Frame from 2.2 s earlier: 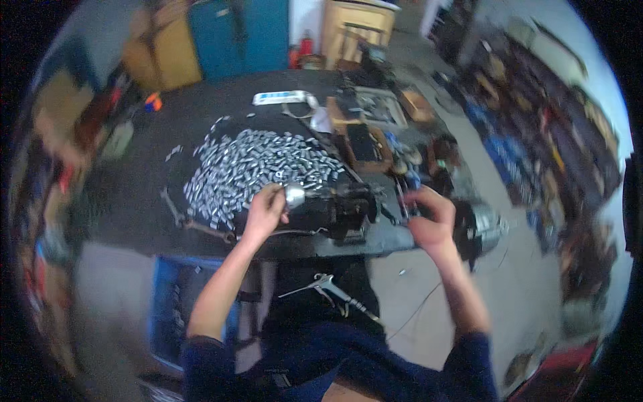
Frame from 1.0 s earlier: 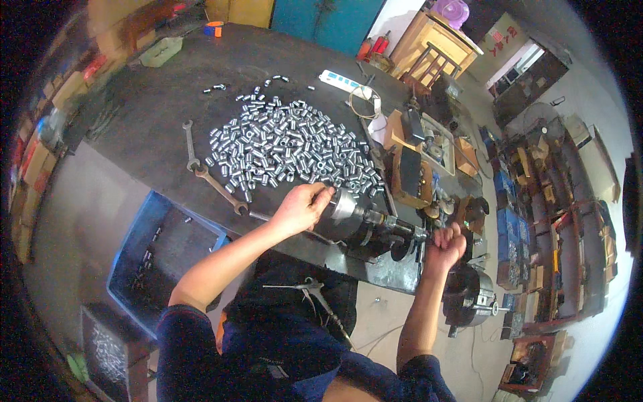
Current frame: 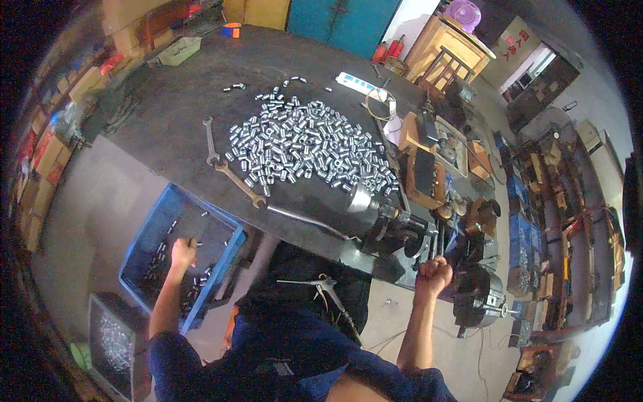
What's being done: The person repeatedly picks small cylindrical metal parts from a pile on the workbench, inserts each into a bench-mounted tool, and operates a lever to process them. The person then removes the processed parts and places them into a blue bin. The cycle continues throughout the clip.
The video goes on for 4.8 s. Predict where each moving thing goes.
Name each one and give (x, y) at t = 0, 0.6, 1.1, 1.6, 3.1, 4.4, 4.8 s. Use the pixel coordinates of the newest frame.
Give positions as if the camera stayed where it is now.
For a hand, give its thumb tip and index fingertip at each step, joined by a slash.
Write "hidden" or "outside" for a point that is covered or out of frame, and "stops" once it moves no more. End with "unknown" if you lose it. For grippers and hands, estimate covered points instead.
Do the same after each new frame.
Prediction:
metal crank handle: (421, 259) (422, 253) (422, 254) (426, 254) (432, 242) (440, 240) (421, 254)
small cylindrical metal part: hidden (292, 172) (313, 182) (352, 192) (352, 190) (345, 189) (285, 203)
left hand: (195, 240)/(196, 244) (293, 178)/(284, 176) (315, 190)/(310, 185) (349, 195)/(352, 191) (354, 185)/(342, 194) (346, 183)/(333, 201) (284, 195)/(275, 213)
right hand: (451, 263)/(438, 261) (438, 253)/(433, 253) (439, 255)/(432, 253) (441, 258)/(436, 256) (437, 227)/(433, 224) (469, 234)/(463, 233) (435, 251)/(431, 249)

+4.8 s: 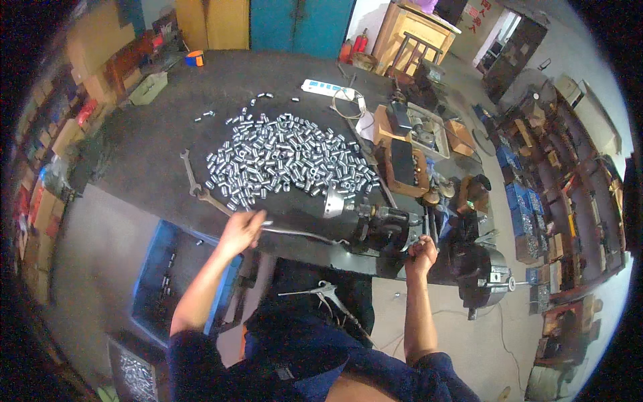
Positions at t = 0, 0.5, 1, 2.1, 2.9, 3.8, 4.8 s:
small cylindrical metal part: (266, 221) (191, 287) hidden hidden hidden hidden hidden
left hand: (264, 213)/(259, 232) (191, 280)/(186, 286) (329, 187)/(328, 170) (343, 198)/(344, 188) (343, 205)/(349, 200) (343, 210)/(344, 208) (312, 194)/(314, 192)
right hand: (427, 239)/(423, 238) (426, 240)/(421, 239) (424, 241)/(420, 239) (426, 242)/(420, 242) (424, 244)/(421, 240) (420, 242)/(417, 234) (416, 197)/(422, 176)

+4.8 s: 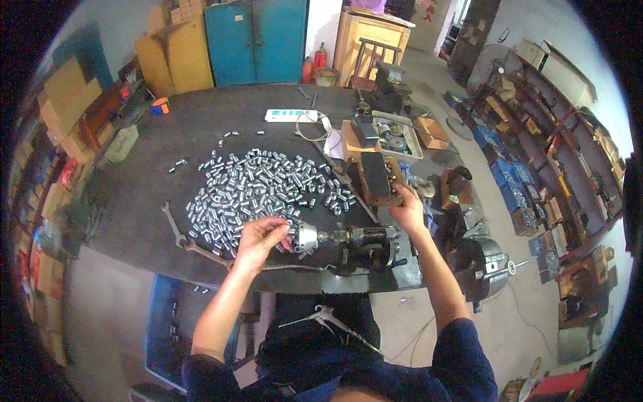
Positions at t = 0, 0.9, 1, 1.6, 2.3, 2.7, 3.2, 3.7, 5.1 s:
metal crank handle: (395, 255) (400, 258) (399, 257) (403, 249) (404, 251) (404, 250) (406, 244) (413, 246) (406, 220)
small cylindrical metal part: (287, 227) (296, 229) stops
left hand: (287, 229)/(289, 226) (295, 232)/(296, 232) (294, 232)/(296, 233) (297, 226)/(300, 234) (301, 228)/(303, 232) (300, 224)/(302, 230) (301, 227)/(303, 231) (300, 226)/(302, 231) (297, 222)/(290, 240)
right hand: (395, 207)/(398, 185) (416, 249)/(410, 250) (414, 246)/(408, 247) (418, 242)/(410, 246) (421, 245)/(414, 247) (420, 243)/(413, 246) (413, 239)/(408, 242) (436, 224)/(427, 228) (425, 202)/(419, 200)

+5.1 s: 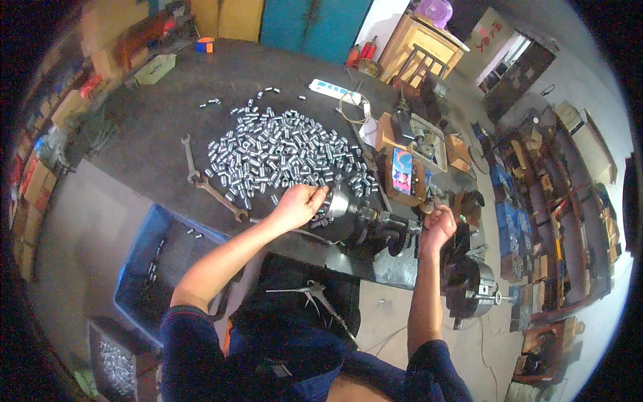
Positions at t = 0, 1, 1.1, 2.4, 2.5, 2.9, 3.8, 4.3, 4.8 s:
metal crank handle: (422, 221) (408, 252) (407, 249) (409, 246) (410, 247) (424, 244) (414, 226) (420, 227) (407, 251)
small cylindrical metal part: (325, 195) (187, 271) (186, 274) hidden hidden hidden hidden hidden hidden
left hand: (327, 189)/(311, 206) (186, 265)/(185, 272) (186, 266)/(183, 271) (322, 200)/(325, 197) (324, 200)/(326, 197) (326, 197)/(323, 206) (325, 195)/(314, 207) (316, 193)/(305, 213) (325, 193)/(314, 207)
right hand: (443, 210)/(439, 207) (427, 249)/(420, 249) (423, 247)/(418, 247) (421, 245)/(416, 244) (422, 246)/(417, 245) (448, 232)/(440, 233) (431, 203)/(423, 204) (444, 211)/(438, 210) (429, 249)/(418, 252)

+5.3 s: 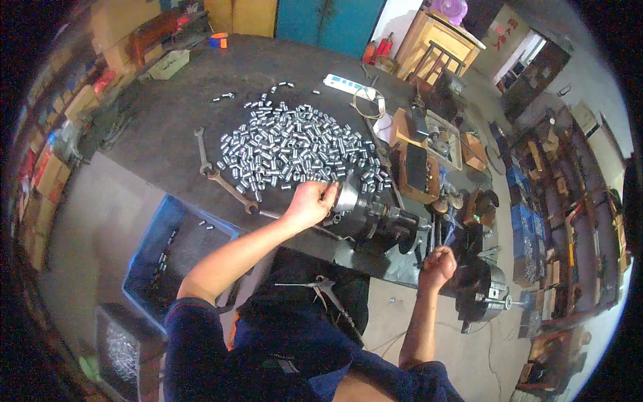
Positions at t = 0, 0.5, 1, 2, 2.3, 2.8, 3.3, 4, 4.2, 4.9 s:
metal crank handle: (423, 251) (434, 220) (423, 238) (420, 244) (420, 245) (421, 245) (437, 239) (420, 249) (422, 239) (422, 244)
small cylindrical metal part: (336, 191) (334, 190) (286, 199) hidden hidden hidden hidden hidden hidden hidden
small cylindrical metal part: hidden hidden hidden hidden (320, 203) (338, 192) (340, 192) (340, 192) stops
left hand: (338, 187)/(326, 201) (335, 183)/(321, 200) (278, 192)/(271, 207) (319, 215)/(319, 205) (316, 211)/(314, 203) (334, 194)/(340, 189) (340, 189)/(333, 203) (341, 186)/(328, 200) (340, 186)/(326, 200) (334, 183)/(322, 203)
right hand: (449, 249)/(438, 252) (459, 207)/(451, 207) (434, 234)/(428, 236) (433, 241)/(428, 240) (433, 241)/(428, 240) (435, 242)/(429, 242) (464, 226)/(455, 227) (434, 245)/(430, 245) (430, 231)/(426, 230) (436, 235)/(429, 237)

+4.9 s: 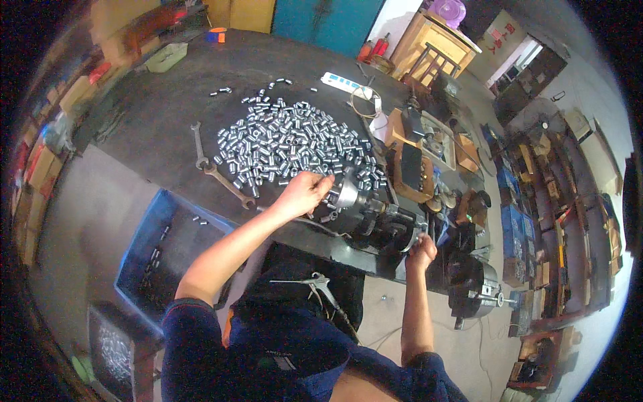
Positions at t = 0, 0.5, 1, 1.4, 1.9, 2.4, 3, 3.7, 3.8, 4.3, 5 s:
metal crank handle: (415, 241) (425, 248) (420, 231) (416, 238) (416, 237) (417, 239) (427, 244) (416, 236) (417, 245) (432, 239) (430, 224)
small cylindrical metal part: (332, 188) (204, 240) hidden hidden hidden hidden hidden hidden hidden hidden hidden
small cylindrical metal part: hidden hidden hidden hidden (309, 200) (336, 189) (337, 190) (336, 187) (337, 188) (336, 187) (332, 185)
left hand: (331, 180)/(318, 199) (202, 235)/(200, 246) (307, 221)/(307, 214) (310, 216)/(310, 207) (305, 209)/(304, 200) (334, 190)/(337, 186) (333, 195)/(337, 188) (336, 183)/(329, 197) (337, 183)/(328, 195) (339, 182)/(328, 194) (331, 180)/(321, 197)
right hand: (428, 233)/(422, 234) (451, 240)/(444, 240) (425, 225)/(420, 225) (422, 234)/(418, 235) (425, 235)/(419, 234) (426, 236)/(420, 235) (447, 238)/(439, 239) (423, 230)/(419, 229) (431, 241)/(425, 242) (459, 228)/(449, 227) (455, 214)/(449, 212)

